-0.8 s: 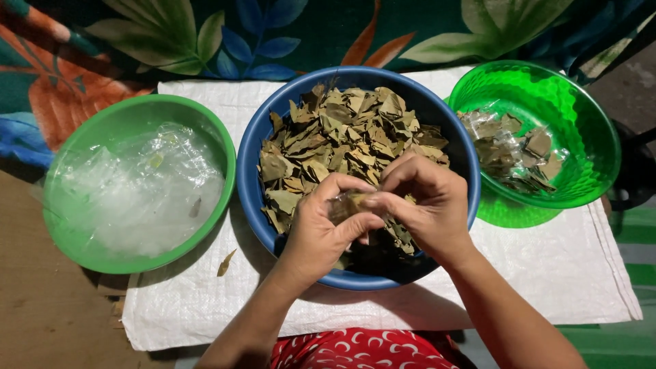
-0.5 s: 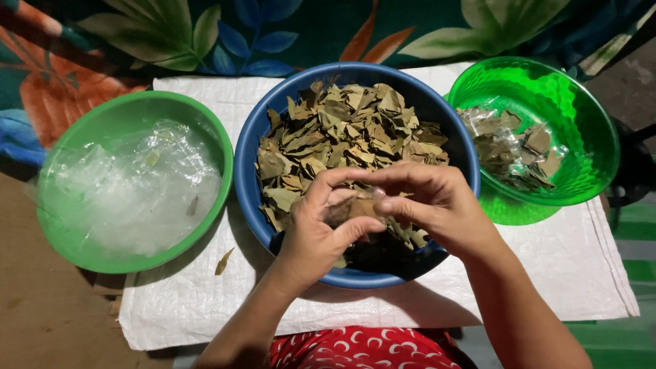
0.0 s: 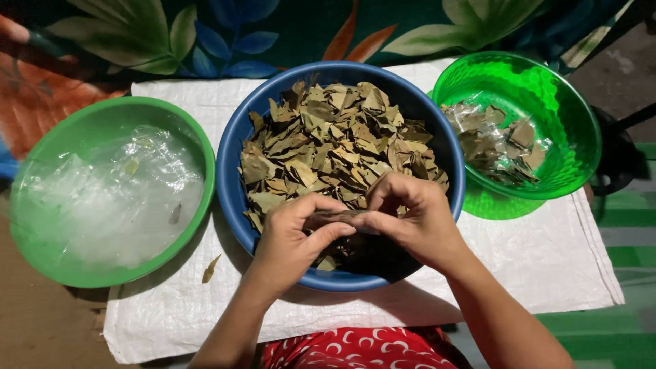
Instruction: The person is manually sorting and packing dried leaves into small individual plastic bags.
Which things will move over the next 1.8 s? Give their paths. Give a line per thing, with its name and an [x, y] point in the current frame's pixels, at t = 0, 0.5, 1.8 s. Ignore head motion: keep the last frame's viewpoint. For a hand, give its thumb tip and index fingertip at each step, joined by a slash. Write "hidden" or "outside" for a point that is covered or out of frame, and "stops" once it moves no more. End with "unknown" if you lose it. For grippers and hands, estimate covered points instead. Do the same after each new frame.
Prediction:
small clear plastic bag of dried leaves: [340, 219] [340, 222] [302, 251]
left hand: [351, 230]/[347, 211] [346, 225]/[342, 216] [322, 244]/[317, 238]
right hand: [355, 221]/[371, 215] [338, 232]/[338, 205] [384, 179]/[381, 170]

